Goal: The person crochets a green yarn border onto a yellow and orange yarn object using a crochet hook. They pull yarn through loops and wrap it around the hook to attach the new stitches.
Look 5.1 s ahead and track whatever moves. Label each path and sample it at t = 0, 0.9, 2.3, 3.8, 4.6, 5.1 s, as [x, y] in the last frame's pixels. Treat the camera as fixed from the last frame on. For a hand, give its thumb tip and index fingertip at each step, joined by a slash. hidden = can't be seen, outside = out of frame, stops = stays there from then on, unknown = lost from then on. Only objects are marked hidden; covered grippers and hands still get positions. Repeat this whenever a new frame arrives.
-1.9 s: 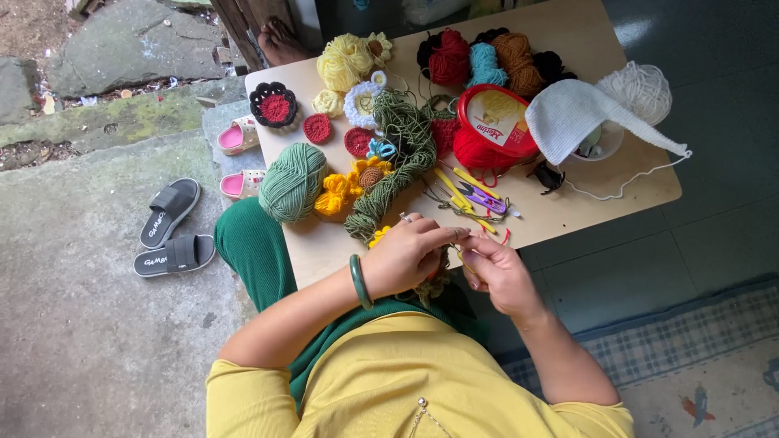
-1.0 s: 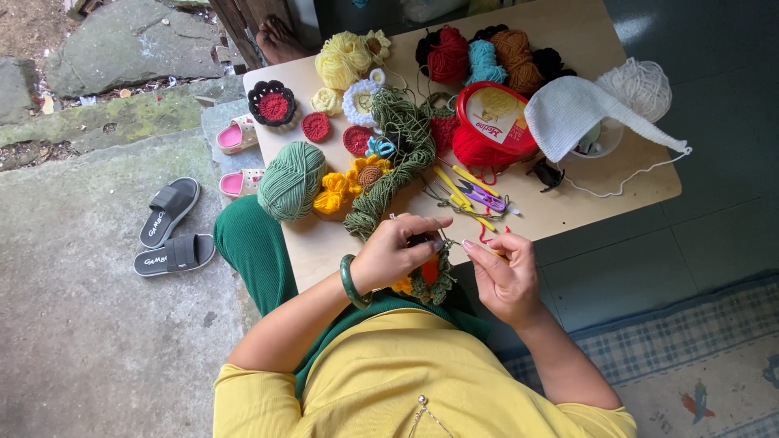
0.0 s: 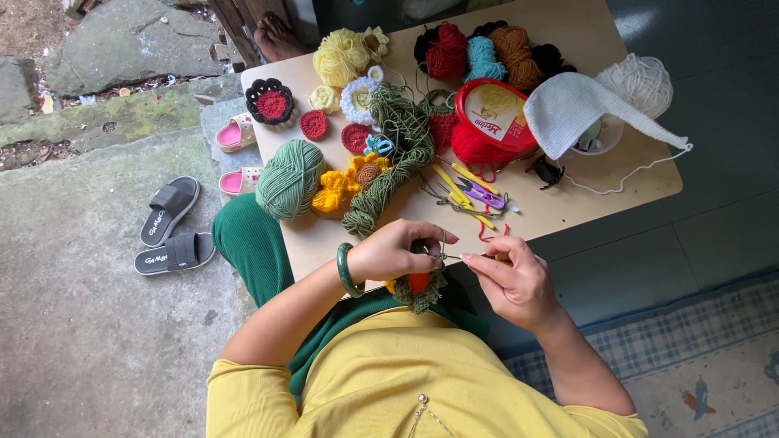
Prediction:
yellow and orange crochet piece with green border: [416, 282] [418, 264] [406, 270] [413, 263] [421, 260] [421, 257]
yellow-handled crochet hook: [466, 258] [460, 257] [451, 256] [459, 256] [452, 231] [461, 230]
left hand: [438, 264]/[453, 245] [439, 242]/[449, 206] [433, 256]/[455, 236] [428, 252]/[446, 212] [418, 237]/[429, 193] [427, 235]/[434, 188]
right hand: [476, 263]/[470, 259] [461, 245]/[448, 225] [455, 260]/[444, 245] [458, 250]/[448, 231] [447, 234]/[444, 215] [453, 240]/[440, 230]

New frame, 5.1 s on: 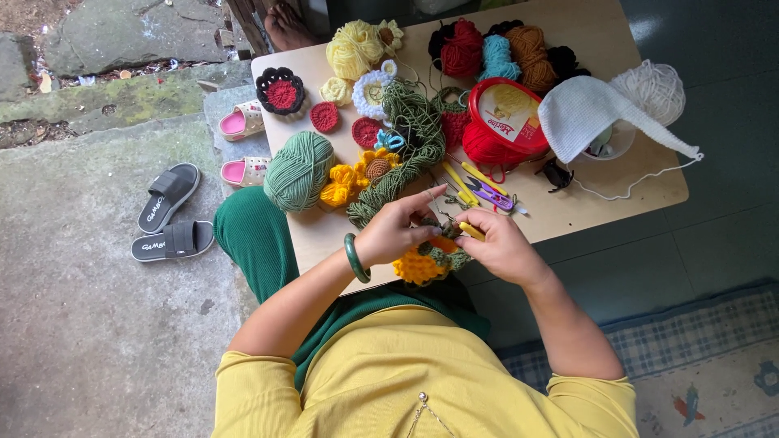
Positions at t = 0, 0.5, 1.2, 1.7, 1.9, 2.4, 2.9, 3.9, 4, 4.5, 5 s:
yellow and orange crochet piece with green border: [428, 255] [423, 247] [431, 239] [434, 236] [432, 235] [432, 235] [427, 239] [433, 230] [433, 230] [432, 230] [429, 239]
yellow-handled crochet hook: [470, 230] [460, 221] [459, 221] [462, 216] [460, 217] [458, 222] [454, 221] [472, 230] stops
left hand: [437, 233]/[445, 186] [433, 223]/[438, 174] [417, 233]/[429, 171] [422, 224]/[436, 166] [426, 223]/[442, 156] [418, 222]/[440, 162] [419, 223]/[431, 168] [425, 220]/[428, 204] [423, 221]/[427, 205] [417, 221]/[425, 205] [421, 222]/[432, 199]
right hand: [461, 239]/[449, 229] [437, 236]/[442, 216] [444, 225]/[444, 213] [448, 223]/[449, 211] [455, 224]/[451, 201] [462, 226]/[451, 204] [456, 234]/[446, 217] [473, 236]/[450, 223] stops

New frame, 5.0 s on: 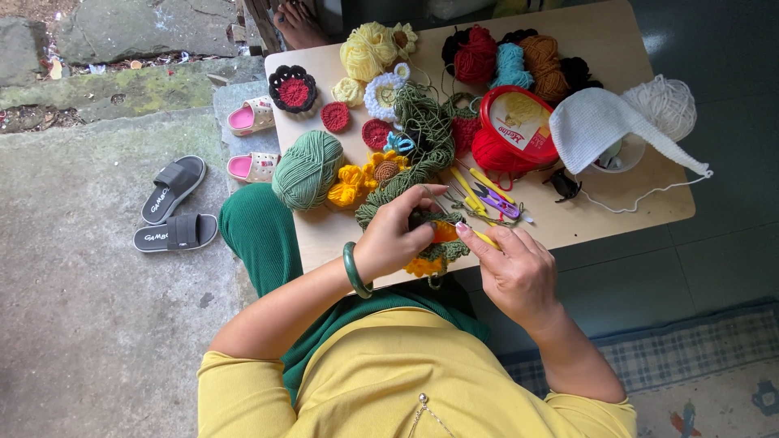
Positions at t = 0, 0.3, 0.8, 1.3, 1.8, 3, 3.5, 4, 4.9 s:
yellow and orange crochet piece with green border: [437, 245] [437, 257] [441, 253] [437, 242] [430, 242] [428, 239] [425, 240] [442, 229] [443, 231]
yellow-handled crochet hook: [481, 236] [475, 220] [473, 228] [479, 239] [467, 234] [465, 238] [454, 235] [457, 228] [458, 230]
left hand: [429, 227]/[442, 205] [434, 234]/[452, 196] [435, 233]/[448, 196] [433, 227]/[438, 194] [431, 231]/[429, 187] [432, 223]/[428, 184] [433, 224]/[438, 183] [435, 230]/[435, 171] [437, 233]/[437, 172]
right hand: [482, 244]/[460, 231] [483, 231]/[467, 219] [489, 239]/[467, 229] [481, 244]/[458, 236] [471, 241]/[449, 231] [466, 245]/[446, 235] [455, 244]/[441, 233] [460, 239]/[455, 225] [462, 237]/[450, 214]

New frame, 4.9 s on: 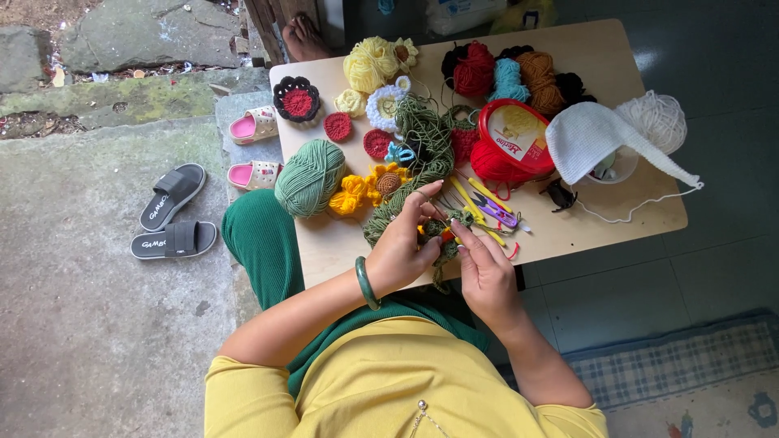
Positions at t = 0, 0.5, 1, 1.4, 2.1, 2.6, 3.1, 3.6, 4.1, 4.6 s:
yellow-handled crochet hook: [458, 237] [477, 248] [473, 236] [473, 229] [475, 241] [471, 241] [463, 238] [462, 234] [472, 242] [465, 234]
left hand: [437, 240]/[437, 180] [431, 233]/[431, 178] [439, 238]/[448, 191] [432, 238]/[432, 181] [429, 234]/[424, 183] [433, 230]/[427, 178] [435, 234]/[434, 181] [441, 237]/[433, 179] [426, 234]/[434, 184] [436, 237]/[448, 203]
right hand: [461, 244]/[450, 221] [480, 253]/[453, 230] [473, 241]/[472, 216] [477, 246]/[468, 229] [479, 248]/[454, 237] [475, 247]/[455, 234] [466, 249]/[457, 234] [462, 243]/[458, 229] [481, 251]/[451, 234] [470, 239]/[457, 224]

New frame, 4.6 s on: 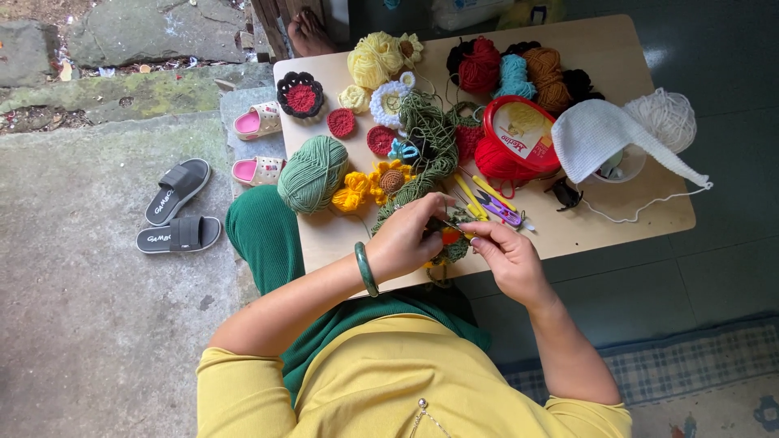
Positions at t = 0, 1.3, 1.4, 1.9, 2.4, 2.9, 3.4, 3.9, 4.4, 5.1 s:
yellow and orange crochet piece with green border: [447, 241] [430, 257] [429, 259] [415, 270] [410, 269] [443, 256] [433, 275] [422, 282] stops
yellow-handled crochet hook: [469, 234] [477, 241] [477, 242] [490, 249] [490, 253] [465, 246] [473, 253] [494, 260] [482, 271] [482, 263]
left hand: [439, 236]/[452, 202] [437, 241]/[446, 207] [436, 242]/[446, 209] [434, 242]/[442, 226] [431, 245]/[440, 234] [445, 246]/[463, 228] [451, 259]/[466, 219] [441, 260]/[459, 232] [438, 264]/[453, 249] [448, 273]/[446, 272]
right hand: [474, 238]/[461, 223] [480, 242]/[474, 229] [480, 243]/[473, 231] [487, 250]/[478, 250] [488, 255]/[477, 256] [470, 248]/[454, 229] [476, 258]/[468, 241] [489, 265]/[476, 259] [489, 273]/[476, 269] [489, 267]/[476, 261]

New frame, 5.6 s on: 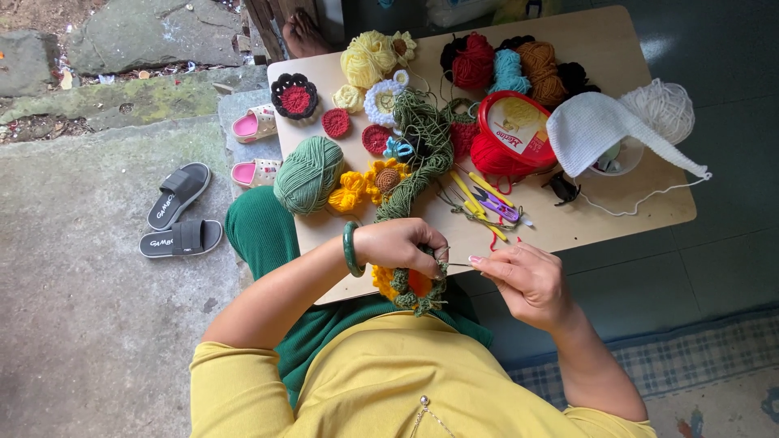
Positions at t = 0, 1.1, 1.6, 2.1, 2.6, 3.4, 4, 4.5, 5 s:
yellow and orange crochet piece with green border: [411, 282] [438, 256] [444, 235] [450, 241] [443, 244] [418, 274] [412, 259] [419, 281] [402, 283]
yellow-handled crochet hook: [480, 266] [456, 225] [465, 224] [466, 226] [469, 237] [491, 251] [464, 250] [474, 252] [473, 264]
left hand: [444, 277]/[440, 274] [451, 244]/[448, 234] [459, 249]/[466, 202] [455, 247]/[467, 199] [454, 227]/[451, 184] [445, 248]/[459, 219] [449, 248]/[465, 227] [439, 251]/[455, 226] [432, 262]/[450, 252]
right hand: [483, 266]/[472, 265] [470, 238]/[451, 220] [470, 229]/[457, 216] [472, 230]/[462, 218] [472, 232]/[464, 212] [489, 256]/[476, 250] [468, 248]/[463, 239] [478, 258]/[477, 251] [478, 269]/[476, 269]

